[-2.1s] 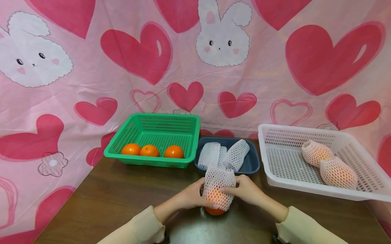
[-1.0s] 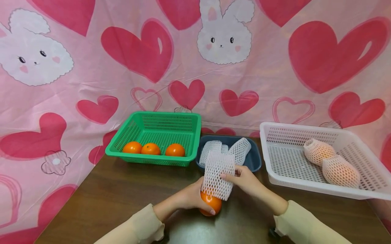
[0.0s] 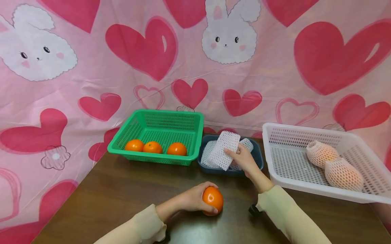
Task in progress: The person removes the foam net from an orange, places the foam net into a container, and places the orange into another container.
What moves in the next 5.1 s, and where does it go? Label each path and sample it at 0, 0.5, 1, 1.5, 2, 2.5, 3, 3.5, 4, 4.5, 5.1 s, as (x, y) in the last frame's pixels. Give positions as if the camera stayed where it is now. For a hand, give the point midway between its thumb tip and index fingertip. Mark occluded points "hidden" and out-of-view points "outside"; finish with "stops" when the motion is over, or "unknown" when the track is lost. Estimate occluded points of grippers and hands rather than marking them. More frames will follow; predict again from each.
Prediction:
orange: (212, 201) (212, 201) (212, 201) (212, 201) (212, 201) (212, 197) (204, 186) (195, 173) (178, 155) (164, 141) (153, 130)
left hand: (217, 202) (217, 203) (217, 202) (217, 201) (218, 200) (218, 195) (210, 184) (201, 170) (182, 150) (167, 136) (155, 125)
right hand: (227, 148) (238, 145) (230, 151) (226, 160) (226, 161) (228, 158) (218, 153) (205, 152) (199, 150) stops

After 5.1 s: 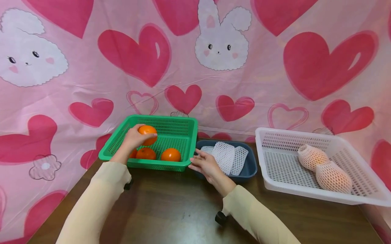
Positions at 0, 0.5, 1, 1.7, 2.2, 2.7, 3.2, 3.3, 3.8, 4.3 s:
orange: (147, 136) (143, 138) (141, 140) stops
left hand: (148, 130) (144, 133) (140, 137) (141, 139) (139, 142) (136, 142) (140, 131) (143, 130) (162, 132) (187, 142)
right hand: (193, 155) (193, 155) (192, 156) (192, 156) (192, 156) (193, 156) (194, 156) (195, 156) (207, 156) (223, 159)

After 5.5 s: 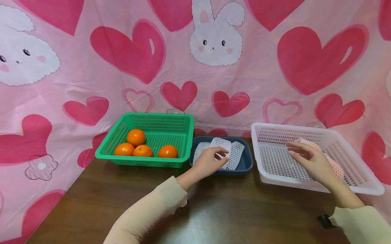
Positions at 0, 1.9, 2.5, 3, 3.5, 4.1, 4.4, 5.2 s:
orange: (335, 170) hidden hidden hidden hidden (312, 163) (304, 160) (282, 156)
white foam net: (334, 167) hidden hidden hidden hidden (309, 161) (302, 158) (280, 154)
left hand: (230, 157) (262, 159) (262, 160) (262, 160) (262, 161) (262, 162) (261, 162) (259, 163)

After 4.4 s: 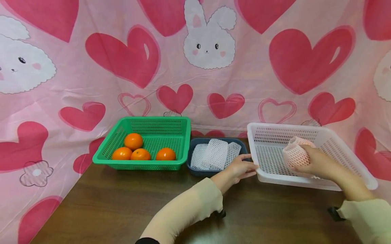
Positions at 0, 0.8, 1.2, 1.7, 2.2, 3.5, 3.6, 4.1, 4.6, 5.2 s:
orange: (298, 158) (276, 155) (265, 155) (251, 165) (240, 178) (224, 195) (224, 195) (224, 196) stops
white foam net: (296, 157) (274, 153) (263, 154) (250, 165) (239, 178) (224, 195) (224, 195) (224, 196) (225, 197) (224, 200)
left hand: (257, 162) (255, 162) (249, 164) (238, 171) (225, 183) (221, 189) stops
right hand: (298, 160) (273, 155) (262, 157) (249, 164) (238, 176) (222, 192) stops

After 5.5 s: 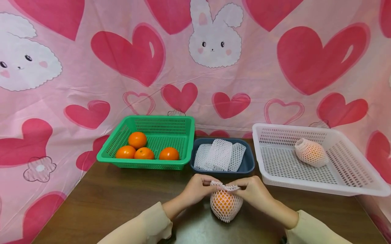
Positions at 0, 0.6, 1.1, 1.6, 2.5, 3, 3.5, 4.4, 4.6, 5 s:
orange: (225, 203) (226, 203) (222, 202) (218, 201) (211, 201) stops
white foam net: (225, 201) (226, 201) (224, 199) (222, 194) (217, 190) (218, 183) (214, 161) (206, 152) stops
left hand: (222, 189) (224, 196) (220, 195) (220, 190) (215, 190) (219, 197) (220, 203) stops
right hand: (227, 191) (229, 199) (228, 200) (227, 200) (224, 191) (225, 179) (222, 159) (215, 147) (217, 148) (216, 150)

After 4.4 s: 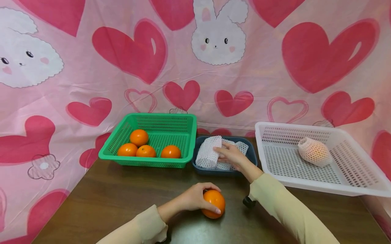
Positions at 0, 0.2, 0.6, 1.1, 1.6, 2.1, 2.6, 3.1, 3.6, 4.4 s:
orange: (213, 203) (213, 203) (213, 203) (206, 189) (196, 178) (177, 155) (165, 140) (157, 134) (155, 134) (156, 139)
left hand: (220, 203) (220, 205) (219, 203) (213, 187) (202, 174) (181, 149) (168, 134) (159, 127) (156, 129) (157, 135)
right hand: (217, 146) (219, 147) (218, 149) (215, 149) (209, 146) (197, 147) (192, 151) stops

